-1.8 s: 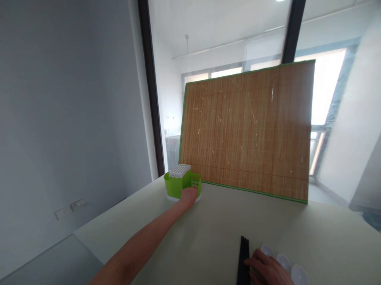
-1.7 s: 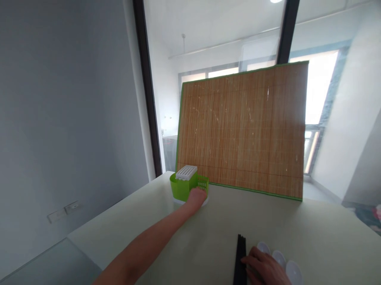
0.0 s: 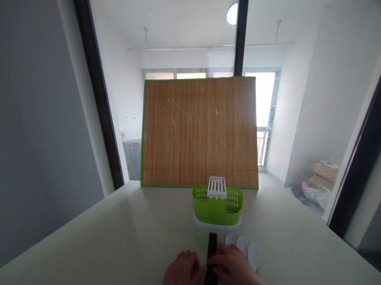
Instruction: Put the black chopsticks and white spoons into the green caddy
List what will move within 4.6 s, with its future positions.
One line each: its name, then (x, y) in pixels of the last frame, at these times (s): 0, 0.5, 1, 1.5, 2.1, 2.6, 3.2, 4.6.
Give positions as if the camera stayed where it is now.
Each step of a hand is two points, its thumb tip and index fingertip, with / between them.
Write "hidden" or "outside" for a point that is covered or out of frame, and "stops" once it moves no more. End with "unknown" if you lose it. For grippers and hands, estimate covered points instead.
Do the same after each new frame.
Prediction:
pair of black chopsticks: (210, 257) (202, 256) (188, 254) (181, 240) (188, 237) (194, 234) (186, 190) (207, 187)
left hand: (201, 269)/(197, 270) (198, 270)/(196, 268) (182, 263)/(185, 259) (180, 242)/(186, 233) (193, 237)/(193, 235) (197, 235)/(197, 236) (191, 196)/(191, 194) (205, 190)/(205, 188)
right hand: (217, 271)/(208, 265) (218, 270)/(209, 265) (218, 268)/(211, 266) (220, 263)/(215, 265) (220, 263)/(215, 266) (221, 264)/(215, 265) (222, 264)/(216, 264) (223, 266)/(215, 262)

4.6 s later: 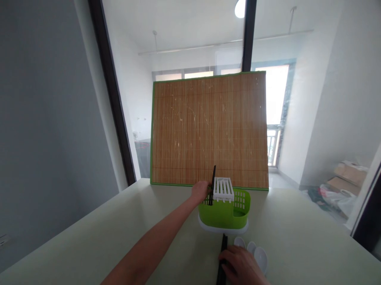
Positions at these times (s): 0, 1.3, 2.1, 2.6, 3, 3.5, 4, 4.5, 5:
pair of black chopsticks: (221, 260) (210, 266) (188, 235) (190, 238) (215, 245) (212, 236) (206, 182) (210, 187) (210, 187)
left hand: (210, 190)/(211, 188) (207, 270)/(209, 262) (191, 233)/(193, 233) (192, 234)/(196, 234) (215, 252)/(218, 249) (213, 236)/(215, 233) (208, 181)/(207, 182) (210, 188)/(210, 188) (210, 202)/(209, 200)
right hand: (229, 268)/(220, 263) (227, 263)/(222, 264) (229, 264)/(222, 263) (229, 264)/(223, 263) (218, 274)/(216, 267) (220, 275)/(217, 273) (225, 264)/(219, 264) (224, 265)/(220, 268) (226, 263)/(219, 262)

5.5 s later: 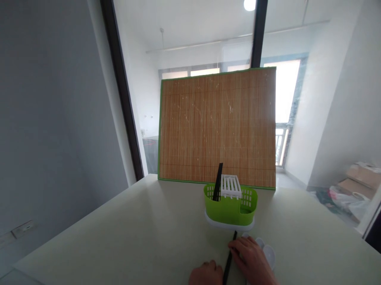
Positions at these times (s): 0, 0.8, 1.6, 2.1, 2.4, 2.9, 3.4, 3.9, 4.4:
pair of black chopsticks: (229, 259) (233, 242) (231, 246) (233, 250) (229, 244) (209, 171) (213, 181) stops
left hand: (215, 277)/(219, 275) (222, 266)/(226, 266) (220, 262)/(229, 255) (232, 262)/(235, 253) (229, 246)/(232, 246) (210, 170)/(208, 168) (214, 180)/(212, 180) (216, 183)/(214, 183) (199, 199)/(200, 194)
right hand: (234, 249)/(229, 250) (229, 251)/(225, 250) (229, 255)/(225, 258) (230, 262)/(226, 262) (229, 261)/(225, 258) (231, 256)/(227, 259) (231, 255)/(228, 261) (230, 256)/(228, 262) (240, 241)/(237, 242)

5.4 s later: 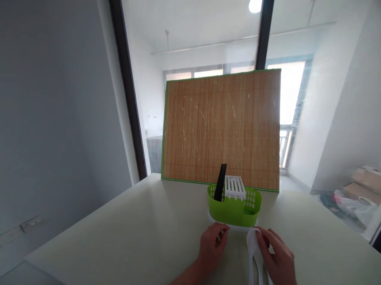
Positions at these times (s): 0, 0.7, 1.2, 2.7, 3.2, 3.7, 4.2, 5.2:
white spoon: (252, 245) (249, 254) (246, 252) (214, 185) stops
white spoon: (260, 260) (260, 260) (260, 260) (260, 260) (260, 260) (255, 243) (252, 243) (219, 177)
left hand: (225, 233)/(230, 231) (249, 274)/(243, 274) (246, 257)/(245, 251) (211, 184)/(209, 179) (224, 239)/(228, 232) (227, 241)/(230, 236) (229, 242)/(232, 238) (212, 174)/(210, 171)
right hand: (259, 237)/(255, 231) (256, 249)/(252, 238) (254, 253)/(249, 242) (247, 248)/(241, 240) (260, 239)/(261, 246) (257, 231)/(257, 235) (261, 241)/(257, 231) (256, 244)/(251, 232)

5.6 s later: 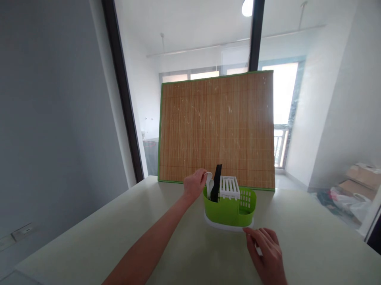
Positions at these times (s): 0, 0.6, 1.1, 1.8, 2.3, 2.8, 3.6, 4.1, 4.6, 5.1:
white spoon: (264, 263) (264, 263) (264, 263) (258, 256) (249, 243) (240, 254) (226, 234) (204, 174) (209, 186) (208, 186)
left hand: (206, 174)/(205, 175) (207, 184)/(206, 178) (211, 228)/(213, 224) (214, 233)/(218, 228) (217, 235)/(220, 231) (231, 263)/(234, 251) (225, 233)/(229, 231) (202, 171)/(203, 169) (208, 185)/(208, 178) (207, 218)/(204, 226)
right hand: (250, 239)/(245, 232) (247, 238)/(242, 231) (259, 237)/(258, 241) (256, 249)/(254, 249) (259, 240)/(256, 228) (251, 257)/(243, 243) (246, 250)/(239, 238) (248, 246)/(241, 235) (246, 245)/(239, 236) (242, 246)/(235, 240)

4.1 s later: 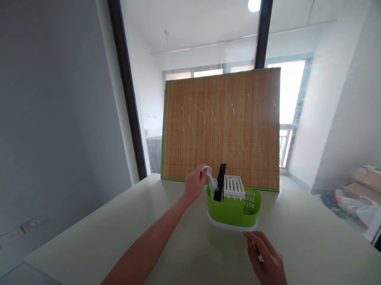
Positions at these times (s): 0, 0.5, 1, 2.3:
white spoon: (208, 173) (212, 185) stops
left hand: (206, 170)/(206, 168) (211, 184)/(211, 177) (210, 217)/(207, 225) (215, 239)/(215, 244)
right hand: (252, 247)/(245, 236) (250, 245)/(243, 237) (246, 246)/(239, 240) (220, 207)/(215, 196)

